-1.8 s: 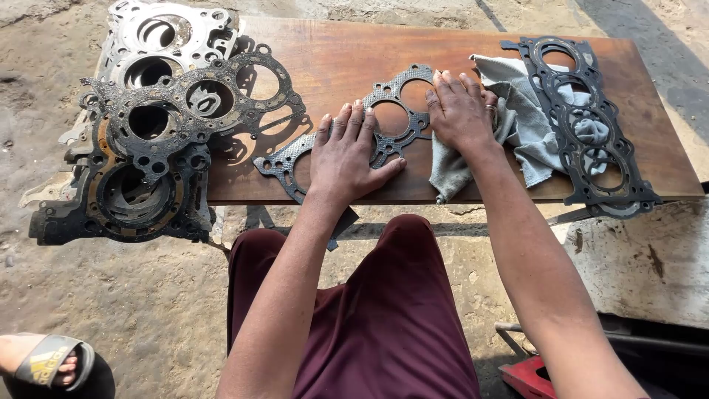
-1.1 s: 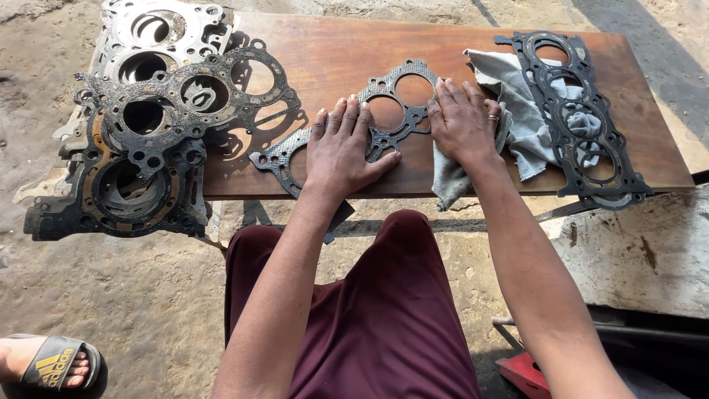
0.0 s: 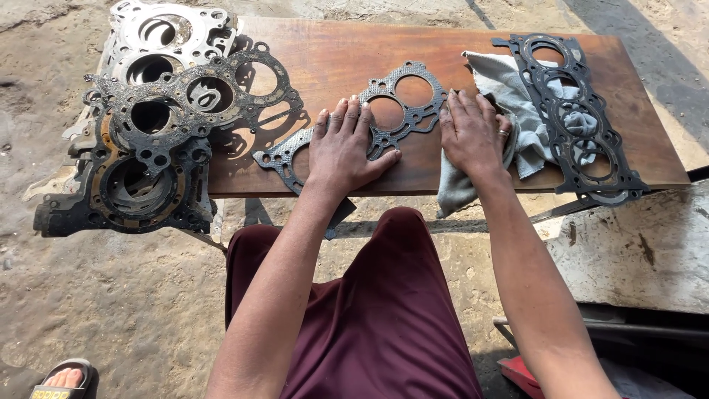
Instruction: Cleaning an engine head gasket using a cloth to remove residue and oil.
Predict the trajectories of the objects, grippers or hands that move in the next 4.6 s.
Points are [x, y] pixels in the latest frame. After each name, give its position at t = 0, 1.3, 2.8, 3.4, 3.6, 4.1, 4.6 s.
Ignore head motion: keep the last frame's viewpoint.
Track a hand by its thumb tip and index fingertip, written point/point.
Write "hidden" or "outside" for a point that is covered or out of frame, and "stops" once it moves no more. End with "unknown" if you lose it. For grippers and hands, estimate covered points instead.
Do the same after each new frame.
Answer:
silver textured four-hole head gasket: [364, 126] [365, 120] [363, 111] stops
stained grey cloth: [471, 163] [466, 162] [453, 156] [453, 156] [450, 157] [446, 157] [443, 157]
left hand: [402, 156]/[366, 108] [364, 198]/[312, 138] [372, 190]/[312, 131] stops
right hand: [443, 111]/[450, 96] [438, 119]/[432, 100] [420, 103]/[417, 87] [415, 99]/[415, 84] [412, 105]/[412, 87] [405, 102]/[407, 90] [407, 99]/[407, 82]

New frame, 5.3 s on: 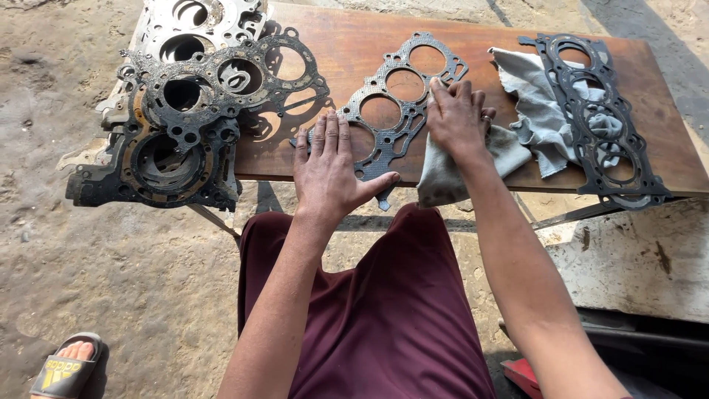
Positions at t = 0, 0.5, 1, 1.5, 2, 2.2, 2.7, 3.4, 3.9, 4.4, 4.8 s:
left hand: [397, 178]/[343, 120] [398, 177]/[343, 119] [398, 177]/[342, 117] [398, 176]/[340, 115] [402, 175]/[345, 121] [408, 173]/[349, 119] stops
right hand: [430, 99]/[432, 82] [419, 116]/[421, 96] [436, 93]/[433, 79] [426, 102]/[427, 98] [433, 95]/[430, 89] [433, 93]/[431, 86] [427, 121]/[423, 114] [422, 125]/[419, 119] [419, 128]/[416, 122] [423, 110]/[418, 105] [416, 126]/[412, 119]

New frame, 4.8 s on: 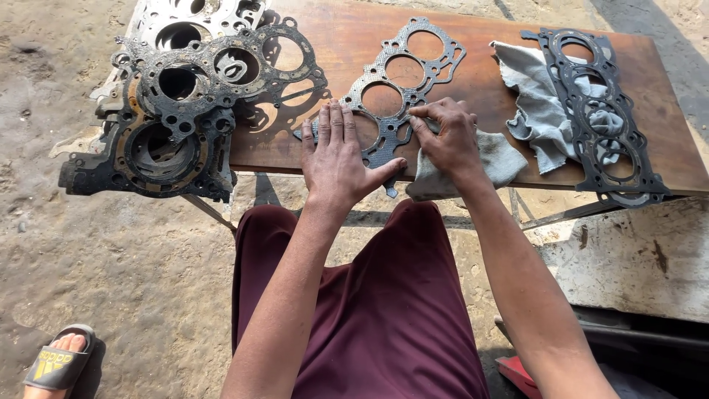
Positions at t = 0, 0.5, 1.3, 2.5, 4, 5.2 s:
right hand: [412, 119]/[408, 112] [401, 125]/[398, 118] [402, 109]/[402, 103] [402, 120]/[398, 118] [402, 117]/[399, 113] [395, 114]/[394, 109]

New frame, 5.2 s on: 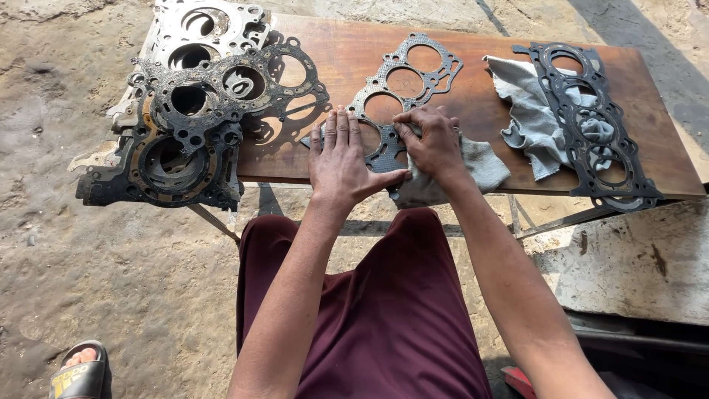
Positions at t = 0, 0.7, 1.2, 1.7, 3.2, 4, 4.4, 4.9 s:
stained grey cloth: [449, 166] [443, 170] [439, 163] [441, 161] [435, 151] [437, 144] [438, 143] [426, 146]
left hand: [409, 175]/[351, 116] [406, 177]/[350, 116] [405, 180]/[350, 117] [405, 180]/[351, 116] [403, 179]/[338, 118] [409, 174]/[339, 114] [408, 174]/[333, 120] [399, 182]/[336, 126]
right hand: [395, 125]/[394, 120] [382, 136]/[380, 130] [369, 120]/[370, 116] [370, 122]/[371, 117] [361, 113]/[361, 109] [374, 97]/[377, 95] [378, 98]/[380, 97] [345, 119]/[346, 116]

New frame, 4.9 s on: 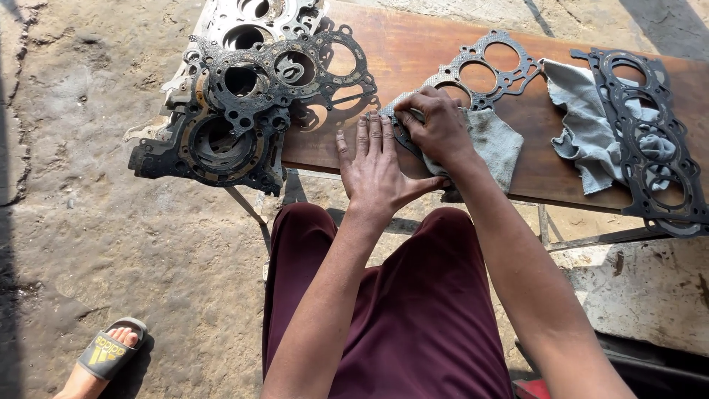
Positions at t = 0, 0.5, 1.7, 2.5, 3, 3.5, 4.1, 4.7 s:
stained grey cloth: [475, 147] [473, 145] [478, 157] [465, 151] [455, 148] [453, 147] [454, 148] [459, 150]
left hand: [447, 182]/[385, 119] [448, 186]/[381, 118] [421, 188]/[373, 105] [416, 183]/[359, 102] [416, 179]/[354, 93] [415, 181]/[356, 93] [410, 183]/[359, 94] [427, 183]/[370, 105]
right hand: [394, 113]/[394, 110] [402, 100]/[404, 95] [401, 133]/[398, 126] [387, 125]/[386, 121] [374, 123]/[370, 116] [369, 116]/[367, 112] [377, 129]/[368, 123] [385, 131]/[377, 124]

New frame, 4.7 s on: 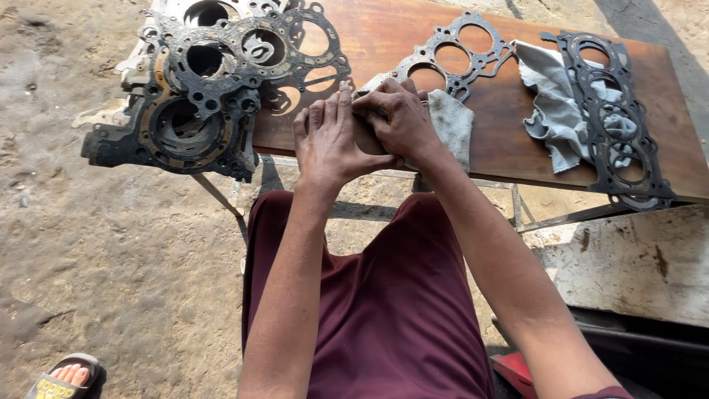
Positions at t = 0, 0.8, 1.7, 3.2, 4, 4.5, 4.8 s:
silver textured four-hole head gasket: [439, 71] [444, 70] [447, 69] [455, 69] stops
stained grey cloth: [436, 131] [445, 132] [449, 134] [467, 160] [463, 172] [456, 163] [466, 169]
left hand: [405, 165]/[345, 85] [404, 163]/[352, 100] [405, 171]/[356, 98] [402, 179]/[370, 98] [419, 170]/[372, 97] [418, 153]/[370, 99] [421, 151]/[369, 97]
right hand: [362, 113]/[353, 106] [376, 118]/[369, 112] [381, 121]/[375, 116] [417, 156]/[411, 150] [412, 139]/[409, 131] [399, 126]/[396, 118] [415, 129]/[412, 122]

